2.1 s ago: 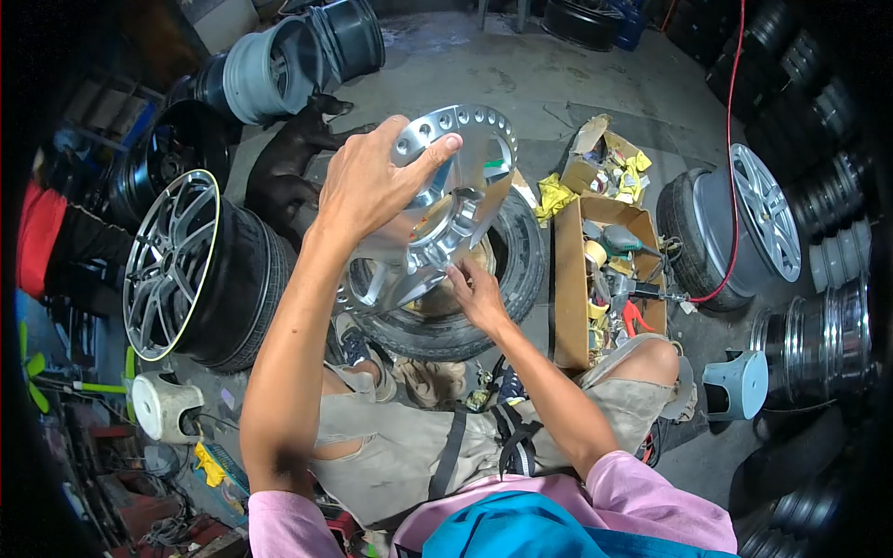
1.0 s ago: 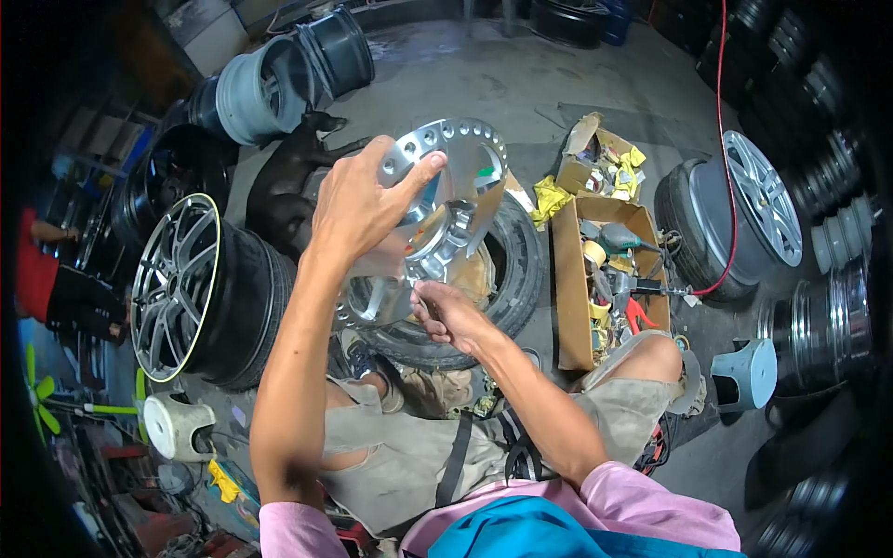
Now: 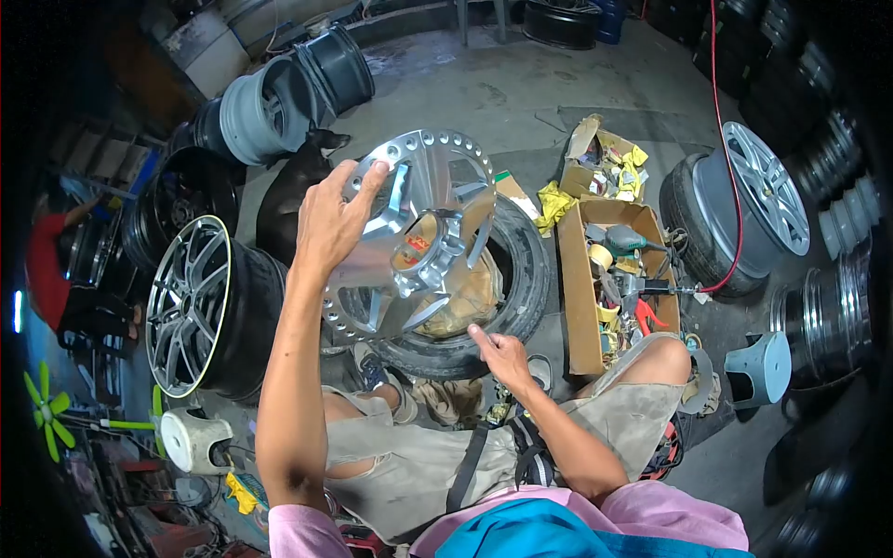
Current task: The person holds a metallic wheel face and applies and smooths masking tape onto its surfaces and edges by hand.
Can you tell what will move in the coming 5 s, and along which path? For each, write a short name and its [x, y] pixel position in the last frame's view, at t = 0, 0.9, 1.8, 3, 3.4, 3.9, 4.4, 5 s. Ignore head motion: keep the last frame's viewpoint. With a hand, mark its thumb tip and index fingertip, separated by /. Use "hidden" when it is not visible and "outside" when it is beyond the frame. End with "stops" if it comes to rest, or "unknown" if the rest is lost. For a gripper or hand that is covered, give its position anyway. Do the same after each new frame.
small thin metal blade: [442, 262] [452, 221] [470, 240] [465, 179] [452, 201] [435, 232] [425, 250] [392, 261]
left hand: [384, 164]/[362, 186] [390, 162]/[363, 190] [373, 157]/[385, 200] [394, 163]/[385, 209] [394, 163]/[386, 207] [392, 163]/[384, 207] [388, 164]/[385, 202] [366, 158]/[373, 208]
right hand: [477, 325]/[484, 359] [472, 237]/[461, 221] [485, 250]/[488, 248] [475, 183]/[490, 177] [465, 206]/[478, 203] [446, 237]/[459, 238] [430, 252]/[435, 264] [404, 264]/[415, 277]

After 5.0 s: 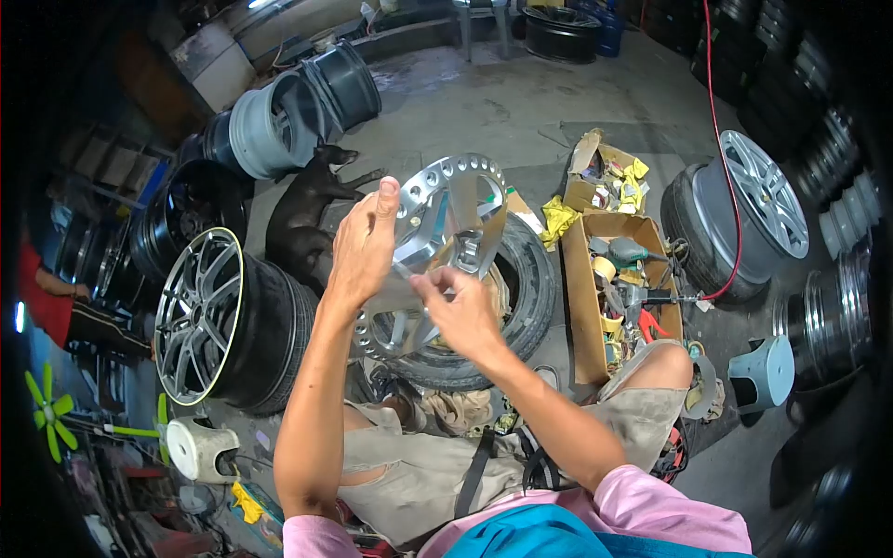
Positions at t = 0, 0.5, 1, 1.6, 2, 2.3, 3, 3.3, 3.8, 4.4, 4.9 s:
silver metal wheel face: [437, 248] [429, 252] [410, 260] [400, 272] [404, 270] [405, 271] [405, 272] [412, 274] [415, 264] [420, 253] [418, 254]
small thin metal blade: [406, 273] [429, 287] [406, 302] [414, 307] [420, 312] [419, 311] [415, 351] [409, 354] [435, 336] [430, 299] [428, 303]
left hand: [384, 177]/[388, 223] [387, 175]/[395, 214] [381, 162]/[392, 200] [381, 167]/[390, 211] [387, 169]/[394, 210] [387, 167]/[395, 212] [393, 172]/[392, 219] [395, 174]/[396, 212] [388, 144]/[400, 196] [379, 132]/[387, 163] [380, 133]/[396, 179]
right hand: [417, 276]/[427, 289] [439, 283]/[438, 292] [420, 312]/[420, 307] [424, 316]/[423, 306] [426, 317]/[433, 308] [426, 315]/[434, 306] [422, 355]/[431, 350] [415, 362]/[425, 370] [444, 343]/[444, 340] [449, 313]/[442, 299] [447, 312]/[440, 295]

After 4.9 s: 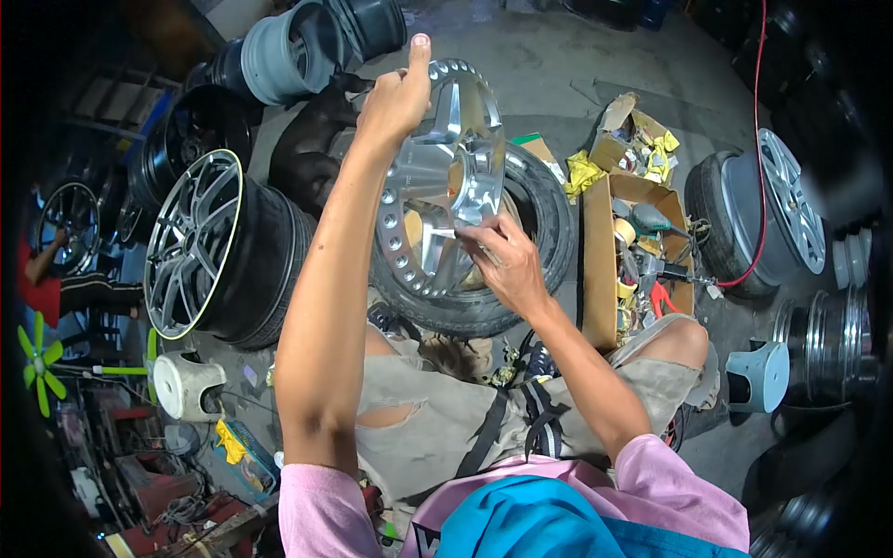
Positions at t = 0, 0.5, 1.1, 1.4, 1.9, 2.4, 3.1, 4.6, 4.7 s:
silver metal wheel face: [444, 177] [446, 177] [448, 177] [450, 177] [448, 176] [449, 179] [453, 185] [467, 188] [474, 176]
small thin metal blade: [448, 233] [451, 227] [443, 213] [445, 213] [431, 210] [440, 211] [535, 209] hidden [487, 275]
left hand: [420, 40]/[427, 95] [425, 40]/[430, 98] [435, 41]/[432, 90] [437, 41]/[436, 95] [441, 42]/[435, 88] [438, 44]/[435, 94] [432, 65]/[420, 105] [454, 84]/[444, 129] [473, 67]/[451, 108]
right hand: [468, 246]/[464, 226] [470, 243]/[466, 224] [473, 223]/[455, 207] [477, 219]/[460, 205] [471, 212]/[443, 201] [474, 219]/[448, 207] [541, 224]/[541, 224] [434, 294]/[408, 281] [465, 291]/[451, 287]

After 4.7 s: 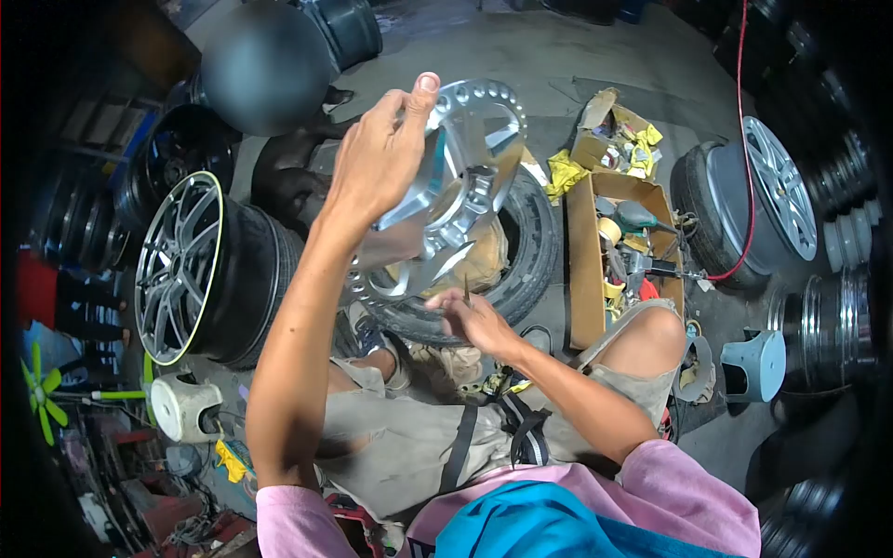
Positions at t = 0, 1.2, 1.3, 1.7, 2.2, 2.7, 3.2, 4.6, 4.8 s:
small thin metal blade: [466, 289] [442, 247] [440, 250] [445, 237] [440, 261] [433, 267] [455, 239] [402, 245] [388, 258]
left hand: [430, 83]/[415, 125] [431, 104]/[411, 114] [427, 105]/[408, 117] [428, 107]/[409, 116] [429, 105]/[411, 120] [422, 104]/[408, 114] [385, 83]/[411, 110] [399, 92]/[416, 150] [398, 92]/[417, 147]
right hand: [444, 307]/[431, 303] [455, 254]/[453, 240] [454, 257]/[452, 241] [463, 248]/[461, 233] [451, 265]/[458, 267] [444, 274]/[448, 282] [464, 250]/[463, 254] [413, 262]/[420, 264] [396, 274]/[399, 279]

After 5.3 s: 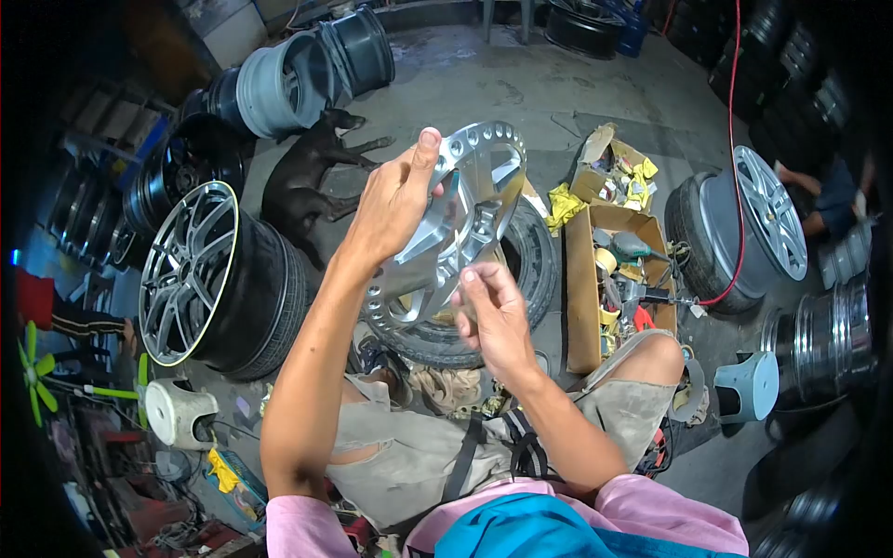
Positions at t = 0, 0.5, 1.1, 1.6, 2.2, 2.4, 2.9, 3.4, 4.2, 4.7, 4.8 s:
silver metal wheel face: [451, 223] [449, 225] [448, 225] [448, 227] [447, 228] [452, 228] [453, 218] [431, 223] [446, 213] stops
small thin metal blade: [462, 265] [453, 232] [473, 181] [472, 167] [488, 226] [492, 266] [482, 289] [472, 299] [474, 261] [445, 229] [440, 240]
left hand: [430, 126]/[437, 174] [431, 127]/[433, 183] [442, 125]/[432, 174] [439, 123]/[432, 174] [428, 119]/[434, 167] [436, 124]/[447, 149] [414, 219]/[402, 213] [410, 206]/[391, 190] [387, 131]/[410, 157] [408, 134]/[420, 185] [410, 135]/[422, 185]
right hand: [467, 274]/[460, 284] [469, 252]/[471, 235] [497, 209]/[492, 188] [508, 180]/[496, 160] [499, 238]/[502, 230] [477, 281]/[507, 290] [460, 306]/[455, 285] [455, 334]/[437, 312] [486, 278]/[481, 269] [468, 246]/[459, 225] [461, 254]/[455, 236]

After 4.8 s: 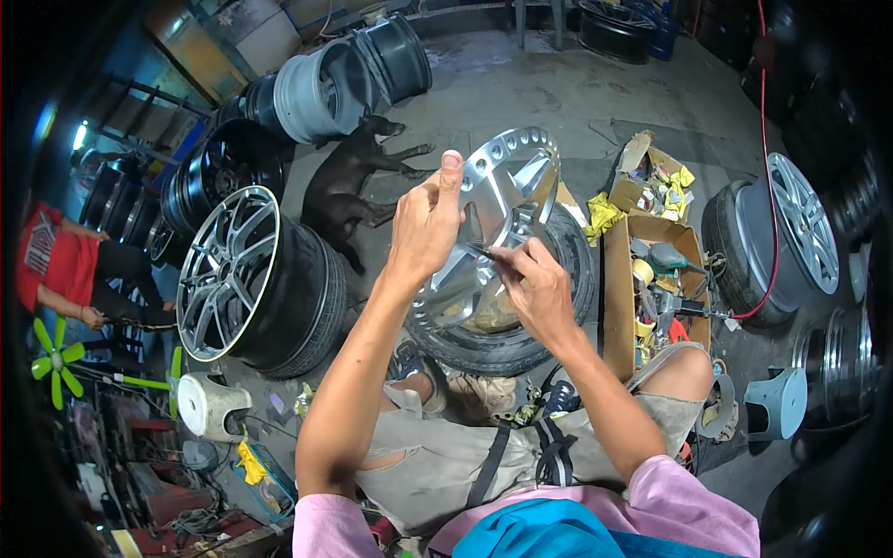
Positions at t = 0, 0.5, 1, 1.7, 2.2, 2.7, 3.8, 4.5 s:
small thin metal blade: [480, 251] [459, 285] [457, 285] [438, 303] [499, 319] [512, 241] [479, 213] [474, 253]
left hand: [450, 151]/[462, 198] [451, 151]/[464, 190] [449, 152]/[459, 192] [436, 155]/[452, 202] [444, 162]/[455, 181] [438, 159]/[455, 189] [435, 149]/[442, 202] [442, 150]/[450, 198]
right hand: [501, 266]/[495, 248] [478, 295]/[479, 281] [471, 300]/[473, 290] [449, 319]/[453, 310] [506, 289]/[496, 322] [527, 255]/[523, 249] [501, 221]/[506, 218] [486, 262]/[495, 261]

